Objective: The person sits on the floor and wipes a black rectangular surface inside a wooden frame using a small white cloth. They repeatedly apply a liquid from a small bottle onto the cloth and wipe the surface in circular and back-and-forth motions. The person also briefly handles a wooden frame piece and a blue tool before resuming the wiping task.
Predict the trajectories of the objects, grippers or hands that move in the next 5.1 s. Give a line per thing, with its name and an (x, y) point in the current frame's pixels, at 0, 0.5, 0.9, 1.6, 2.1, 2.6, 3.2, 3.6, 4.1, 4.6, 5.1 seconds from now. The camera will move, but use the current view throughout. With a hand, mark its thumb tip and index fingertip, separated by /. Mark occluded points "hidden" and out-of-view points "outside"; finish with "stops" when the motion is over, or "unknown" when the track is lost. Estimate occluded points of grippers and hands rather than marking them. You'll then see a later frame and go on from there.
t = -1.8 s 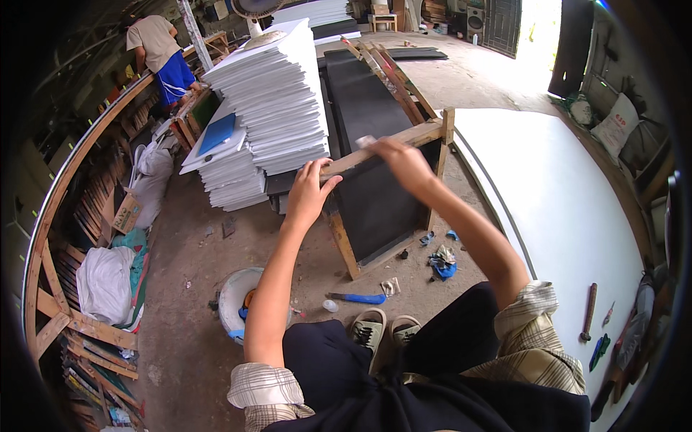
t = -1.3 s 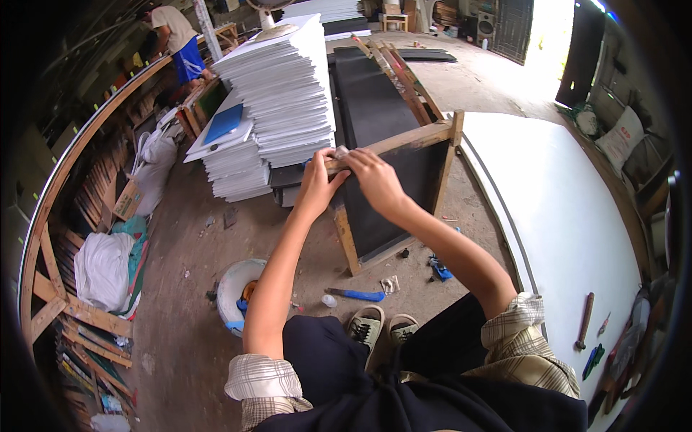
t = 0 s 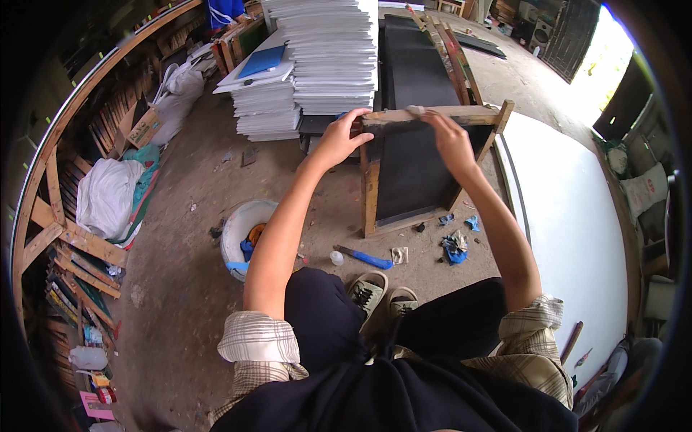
wooden frame with black screen: (416, 171) (434, 168) (431, 164) (429, 167) (430, 170) (435, 168) (437, 168) (439, 166) (429, 165) stops
small soiled white cloth: (415, 111) (440, 116) (508, 99) hidden hidden hidden (499, 102) (470, 106) (429, 116) (457, 110) (379, 106)
left hand: (376, 136)/(372, 112) (409, 136)/(400, 115) (407, 136)/(398, 114) (415, 143)/(405, 120) (418, 144)/(408, 122) (420, 144)/(410, 122) (413, 138)/(403, 117) (414, 138)/(404, 116) (384, 119)/(379, 108) (376, 115)/(383, 110) (362, 113)/(374, 104)
right hand: (439, 126)/(429, 118) (447, 136)/(438, 121) (509, 109)/(501, 101) (508, 131)/(496, 98) (509, 141)/(500, 103) (510, 139)/(503, 106) (515, 108)/(512, 100) (499, 118)/(497, 114) (435, 125)/(438, 110) (452, 121)/(452, 109) (386, 130)/(376, 111)

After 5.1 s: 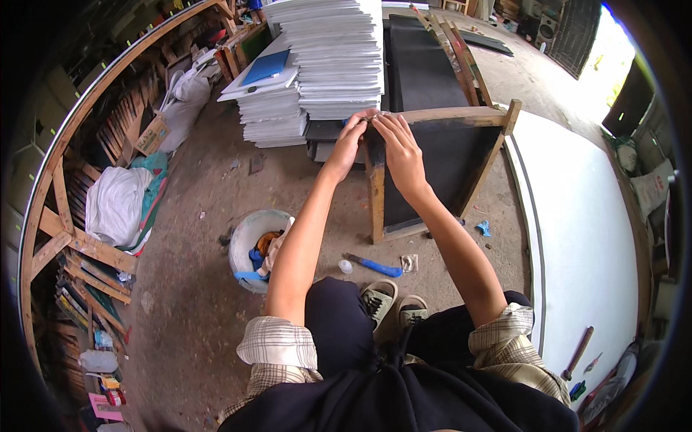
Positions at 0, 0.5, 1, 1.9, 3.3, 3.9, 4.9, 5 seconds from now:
wooden frame with black screen: (432, 171) (436, 170) (437, 169) (412, 168) (431, 173) (438, 170) stops
small soiled white cloth: (379, 114) (387, 110) (381, 118) hidden (455, 115) (468, 114) (502, 119) (507, 125)
left hand: (362, 121)/(375, 111) (364, 119)/(375, 118) (365, 120)/(373, 118) (384, 191)/(370, 165) (378, 153)/(377, 125) (378, 159)/(375, 133) (375, 160)/(371, 130) (375, 161)/(362, 128)
right hand: (387, 139)/(377, 120) (394, 128)/(386, 112) (385, 133)/(379, 124) (374, 153)/(363, 145) (462, 126)/(457, 116) (480, 132)/(474, 117) (506, 139)/(501, 121) (509, 137)/(505, 124)

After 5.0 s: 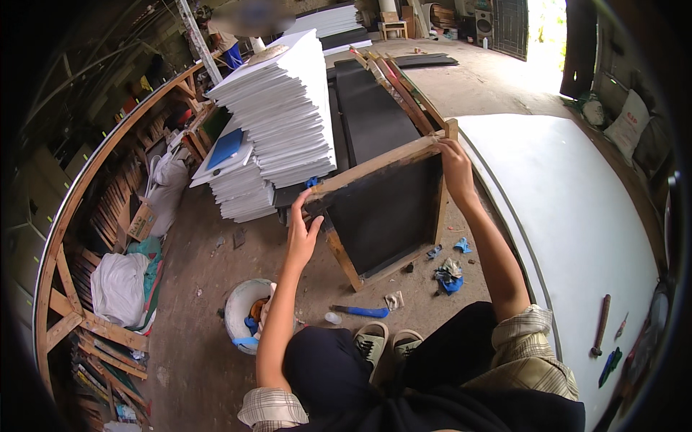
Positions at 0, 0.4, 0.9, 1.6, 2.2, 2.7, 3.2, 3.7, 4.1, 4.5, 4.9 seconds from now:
wooden frame with black screen: (384, 214) (376, 202) (372, 212) (383, 229) (388, 228) (388, 229) (391, 227) (384, 227) stops
small soiled white cloth: (441, 140) (445, 198) (440, 207) (446, 223) (370, 198) (351, 188) (340, 192) (394, 256) (389, 236) (370, 253) (398, 263)
left hand: (323, 218)/(303, 192) (343, 244)/(320, 226) (332, 227)/(317, 216) (339, 232)/(329, 225) (341, 243)/(330, 233) (337, 245)/(333, 238) (338, 243)/(333, 235) (339, 246)/(326, 233) (371, 231)/(372, 219) (363, 253)/(363, 250) (394, 264)/(391, 262)
right hand: (447, 152)/(439, 141) (430, 199)/(446, 189) (427, 208)/(435, 203) (435, 220)/(438, 212) (380, 213)/(372, 206) (358, 209)/(351, 193) (351, 215)/(340, 202) (405, 262)/(395, 255) (394, 236)/(391, 223) (395, 250)/(391, 247) (403, 263)/(402, 260)

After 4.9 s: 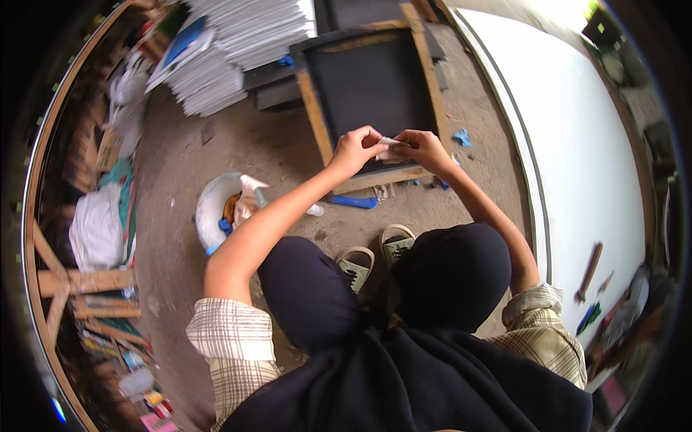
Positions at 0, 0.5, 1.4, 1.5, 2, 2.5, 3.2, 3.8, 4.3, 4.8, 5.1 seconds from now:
small soiled white cloth: (390, 148) (464, 175) stops
long peach cloth: (248, 200) (248, 200) (248, 200) (248, 200) (248, 200) (264, 210) (251, 176) (252, 176) (254, 176) (254, 212) (259, 229)
white bucket with blue handle: (229, 211) (229, 211) (229, 211) (229, 211) (244, 222) stops
left hand: (386, 148)/(382, 145) (453, 177)/(450, 163) (249, 265)/(237, 256) (251, 262)/(240, 252) (276, 255)/(270, 248) (250, 216)/(251, 214) (243, 172)/(242, 169) (242, 186)/(244, 183) (237, 200)/(237, 198) (241, 201)/(238, 196) (231, 245)/(226, 236)
right hand: (397, 148)/(395, 144) (491, 190)/(493, 180) (268, 203)/(255, 205) (271, 202)/(257, 203) (290, 205)/(281, 204) (267, 181)/(270, 172) (252, 152)/(253, 143) (287, 116)/(280, 113) (300, 59)/(292, 59) (251, 182)/(249, 177) (246, 201)/(235, 192)

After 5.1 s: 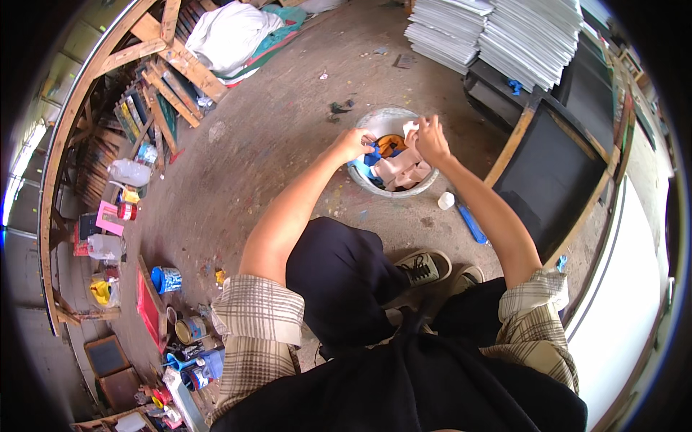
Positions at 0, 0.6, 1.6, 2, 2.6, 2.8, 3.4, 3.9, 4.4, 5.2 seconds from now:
long peach cloth: (402, 164) (405, 146) (462, 144) (489, 156) (451, 166) (441, 164) (445, 161) (450, 154) (450, 155) (456, 141)
blue-handled knife: (469, 221) (469, 221) (469, 221) (469, 221) (469, 221) (468, 211) (498, 193) (511, 158) (502, 157) (508, 193)
left hand: (371, 151)/(373, 140) (390, 153)/(392, 136) (467, 132)/(472, 113) (505, 158)/(504, 137) (460, 158)/(475, 156) (446, 159)/(463, 154) (456, 151)/(472, 141) (468, 134)/(482, 119) (469, 135)/(486, 122) (470, 113)/(487, 100)
right hand: (417, 136)/(415, 121) (422, 136)/(420, 132) (482, 125)/(482, 119) (526, 145)/(522, 143) (489, 208)/(488, 203) (470, 227)/(469, 216) (496, 214)/(499, 193) (517, 177)/(514, 148) (514, 183)/(508, 149) (512, 204)/(512, 200)

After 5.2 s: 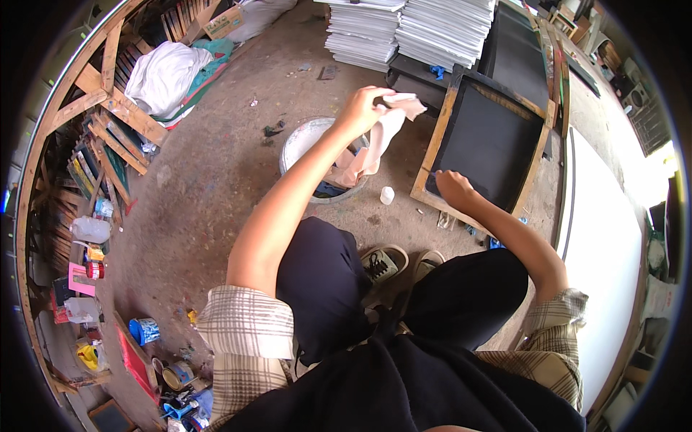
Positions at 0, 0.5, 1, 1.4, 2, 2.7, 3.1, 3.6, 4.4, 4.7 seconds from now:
long peach cloth: (374, 140) (338, 161) stops
small peach cloth piece: hidden (344, 113) (378, 158) (400, 170) (434, 175) (500, 169) (481, 166) (458, 176) (448, 184) (448, 181)
blue-handled knife: (435, 175) (420, 145) (397, 198) stops
small translucent plastic bottle: (387, 195) (387, 195) (387, 195) (387, 195) (389, 198) (443, 150) (455, 153) (449, 171) (446, 177) (442, 176)
left hand: (378, 111)/(393, 94) (344, 105)/(338, 98) (377, 158)/(376, 151) (393, 168)/(393, 153) (391, 206)/(390, 191) (453, 156)/(445, 134) (461, 167)/(453, 150) (446, 177)/(444, 165) (438, 182)/(439, 171) (436, 181)/(437, 171)
right hand: (444, 184)/(443, 181) (431, 154)/(430, 150) (396, 167)/(404, 157) (405, 169)/(405, 165) (433, 168)/(435, 167) (507, 154)/(508, 152) (485, 158)/(486, 155) (463, 169)/(460, 171) (454, 179)/(449, 178) (454, 178)/(451, 176)

